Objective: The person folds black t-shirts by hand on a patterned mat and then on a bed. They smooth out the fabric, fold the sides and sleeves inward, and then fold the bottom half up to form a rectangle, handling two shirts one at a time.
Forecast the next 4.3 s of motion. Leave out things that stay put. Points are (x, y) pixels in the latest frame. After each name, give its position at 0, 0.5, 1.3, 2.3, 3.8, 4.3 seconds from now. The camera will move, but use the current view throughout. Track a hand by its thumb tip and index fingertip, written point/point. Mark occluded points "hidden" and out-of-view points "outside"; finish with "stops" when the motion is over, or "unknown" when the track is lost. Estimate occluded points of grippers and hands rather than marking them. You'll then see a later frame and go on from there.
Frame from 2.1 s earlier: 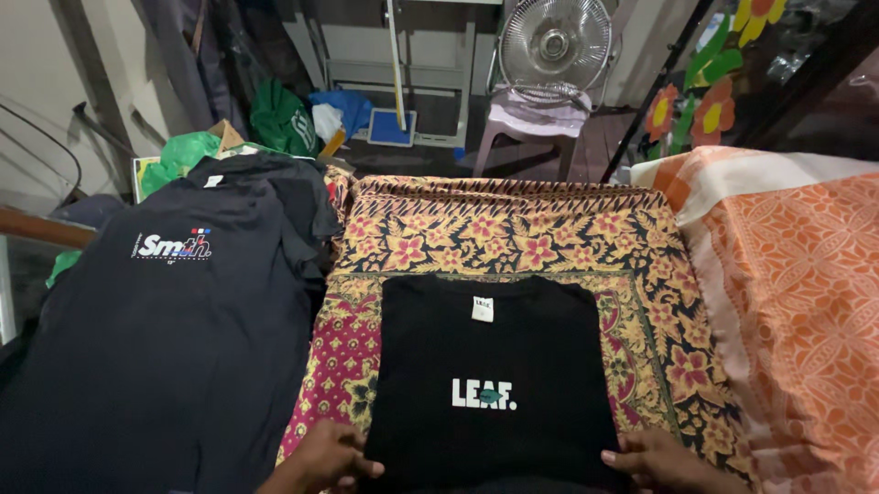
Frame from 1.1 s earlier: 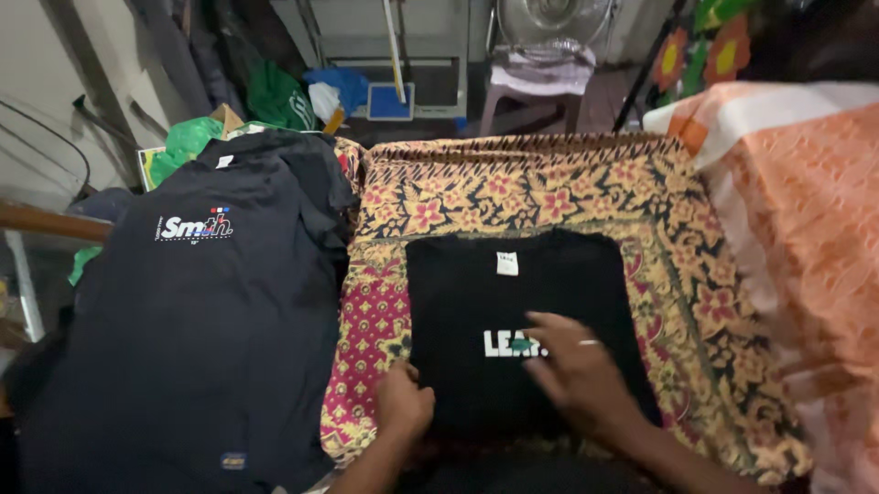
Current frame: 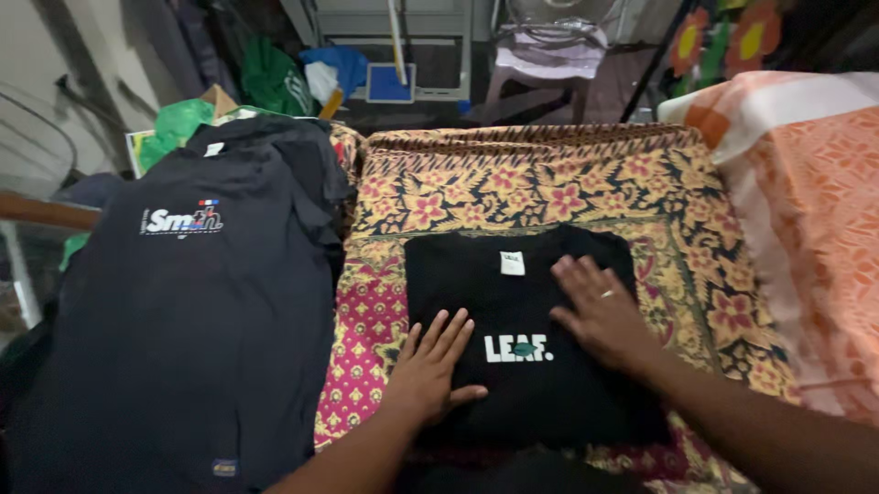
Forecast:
black LEAF t-shirt: (525, 339) (525, 339) (521, 335) (522, 339) (518, 311) (518, 314)
left hand: (488, 394)/(468, 321) (454, 325)/(423, 264) (415, 335)/(414, 334) (432, 389)/(393, 391) (420, 243)/(412, 235) (425, 348)/(420, 352)
right hand: (558, 319)/(560, 270) (501, 324)/(494, 273) (641, 347)/(641, 354) (645, 391)/(663, 398) (603, 235)/(609, 237) (614, 357)/(616, 358)

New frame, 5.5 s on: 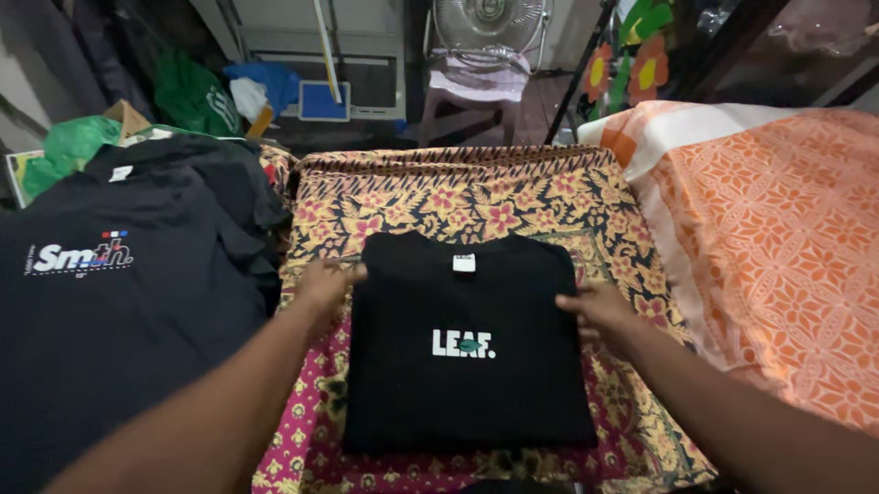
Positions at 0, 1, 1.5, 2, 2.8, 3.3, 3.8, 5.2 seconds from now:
left hand: (365, 272)/(349, 270) (351, 420)/(337, 418) (354, 398)/(342, 392) (403, 413)/(390, 360) (447, 332)/(439, 290) (407, 274)/(382, 241) (417, 295)/(399, 258) (432, 458)/(425, 398)
right hand: (558, 300)/(568, 296) (579, 411)/(596, 422) (575, 409)/(590, 425) (553, 380)/(563, 355) (473, 381)/(467, 330) (522, 237)/(538, 215) (485, 290)/(501, 243) (487, 479)/(474, 420)

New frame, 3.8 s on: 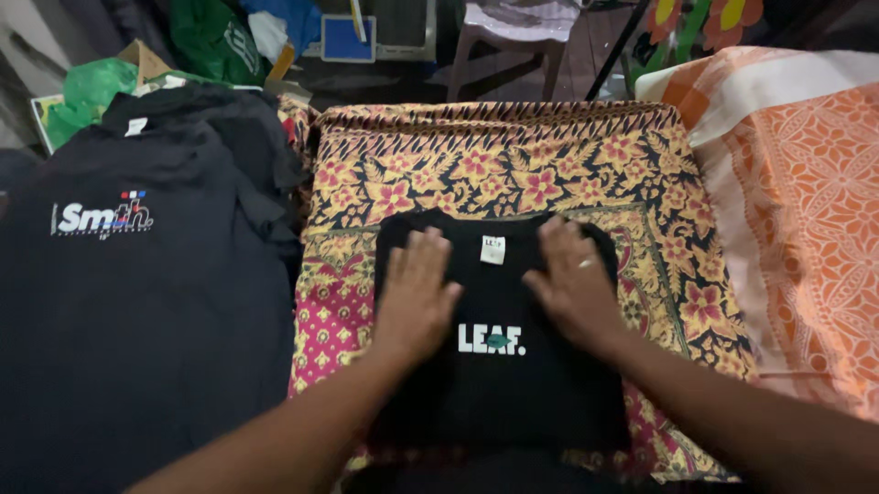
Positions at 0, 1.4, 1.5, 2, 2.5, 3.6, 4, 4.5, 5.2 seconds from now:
black LEAF t-shirt: (497, 331) (497, 331) (497, 331) (497, 331) (497, 331) (518, 263) (494, 303) (494, 304) (499, 312)
left hand: (450, 281)/(431, 237) (462, 464)/(456, 400) (474, 482)/(480, 418) (446, 400)/(429, 341) (437, 309)/(419, 268) (369, 340)/(382, 316) (384, 387)/(361, 357) (379, 376)/(368, 359) (376, 380)/(372, 385)
right hand: (529, 278)/(551, 225) (521, 489)/(510, 427) (542, 481)/(538, 423) (517, 370)/(520, 316) (599, 240)/(625, 221) (690, 342)/(675, 315) (631, 370)/(637, 362) (625, 360)/(628, 349) (626, 348)/(630, 345)

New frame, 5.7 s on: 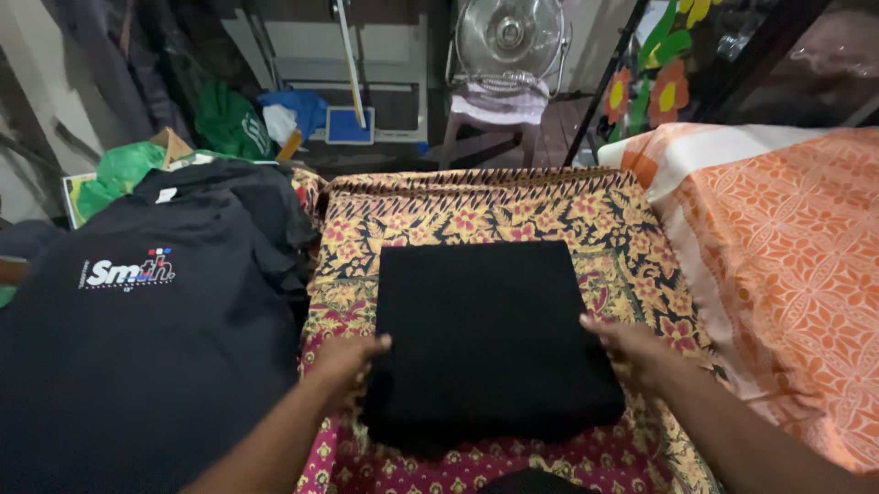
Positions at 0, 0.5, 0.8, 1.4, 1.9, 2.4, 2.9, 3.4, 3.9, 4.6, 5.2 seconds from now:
left hand: (387, 343)/(373, 358) (387, 291)/(381, 290) (400, 260)/(388, 266) (395, 236)/(393, 241) (383, 327)/(372, 322) (453, 329)/(440, 295) (465, 260)/(454, 231) (470, 321)/(459, 282) (375, 395)/(362, 360) (387, 386)/(362, 355) (352, 223)/(374, 236)
right hand: (584, 324)/(585, 339) (575, 294)/(579, 297) (564, 253)/(567, 268) (567, 231)/(563, 242) (583, 315)/(582, 316) (488, 330)/(498, 286) (477, 267)/(481, 235) (508, 306)/(514, 266) (600, 378)/(624, 353) (611, 369)/(614, 357) (636, 217)/(626, 229)

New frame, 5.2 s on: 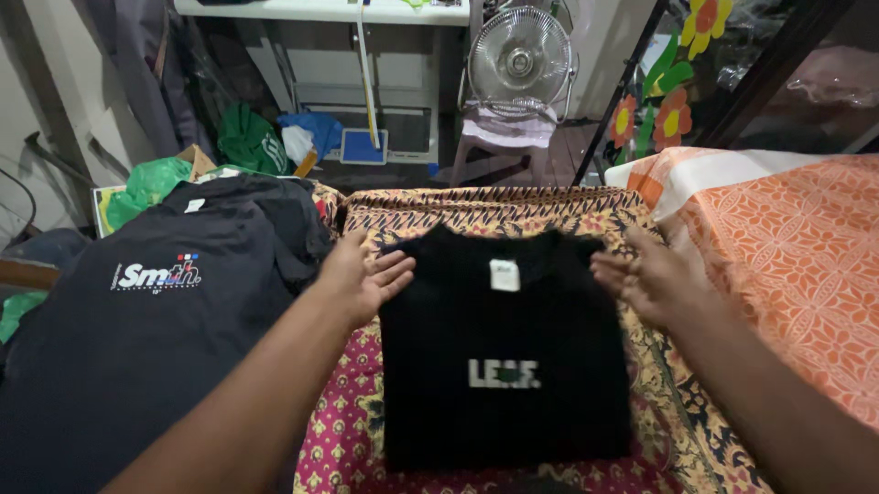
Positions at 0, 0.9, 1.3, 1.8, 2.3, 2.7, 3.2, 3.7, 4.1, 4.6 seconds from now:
black LEAF t-shirt: (504, 357) (488, 359) (488, 359) (488, 359) (488, 359) (494, 361) (491, 359) (480, 357) (490, 361) (614, 429)
left hand: (369, 236)/(388, 249) (443, 454)/(438, 391) (441, 452)/(437, 390) (442, 452)/(437, 393) (388, 471)/(396, 421) (411, 356)/(387, 364) (416, 349)/(405, 345) (388, 318)/(397, 318) (389, 298)/(396, 293) (516, 321)/(505, 308)
right hand: (632, 233)/(623, 245) (516, 297)/(524, 259) (506, 306)/(519, 265) (580, 341)/(600, 304) (588, 420)/(568, 384) (577, 349)/(597, 347) (573, 337)/(567, 327) (576, 332)/(564, 325) (604, 348)/(596, 323) (809, 486)/(826, 440)

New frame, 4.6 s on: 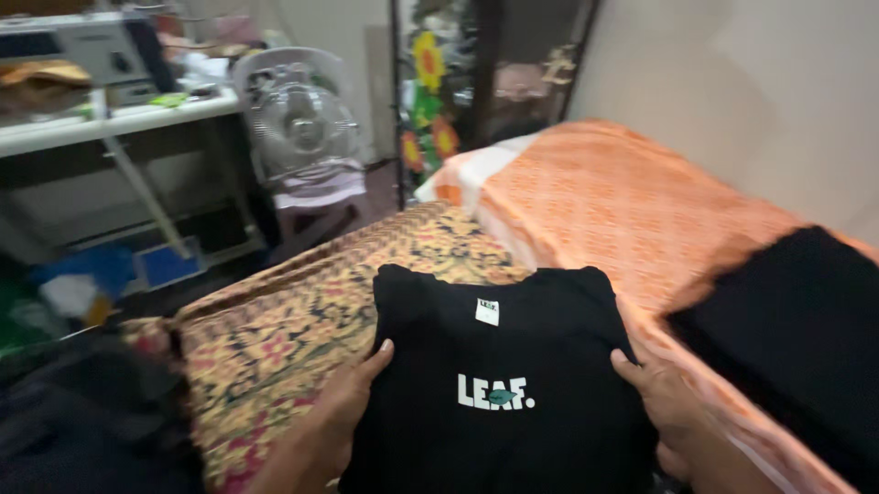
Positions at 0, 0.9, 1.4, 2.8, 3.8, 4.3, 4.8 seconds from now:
black LEAF t-shirt: (499, 386) outside (866, 447) (849, 366) (849, 366) (849, 366) (837, 357)
left hand: (389, 341)/(379, 337) (739, 395)/(735, 398) (815, 325)/(809, 339) (793, 276)/(795, 245) (860, 233)/(849, 207) (777, 228)/(750, 209) (793, 226)/(793, 254)
right hand: (611, 349)/(610, 315) outside outside outside outside outside outside

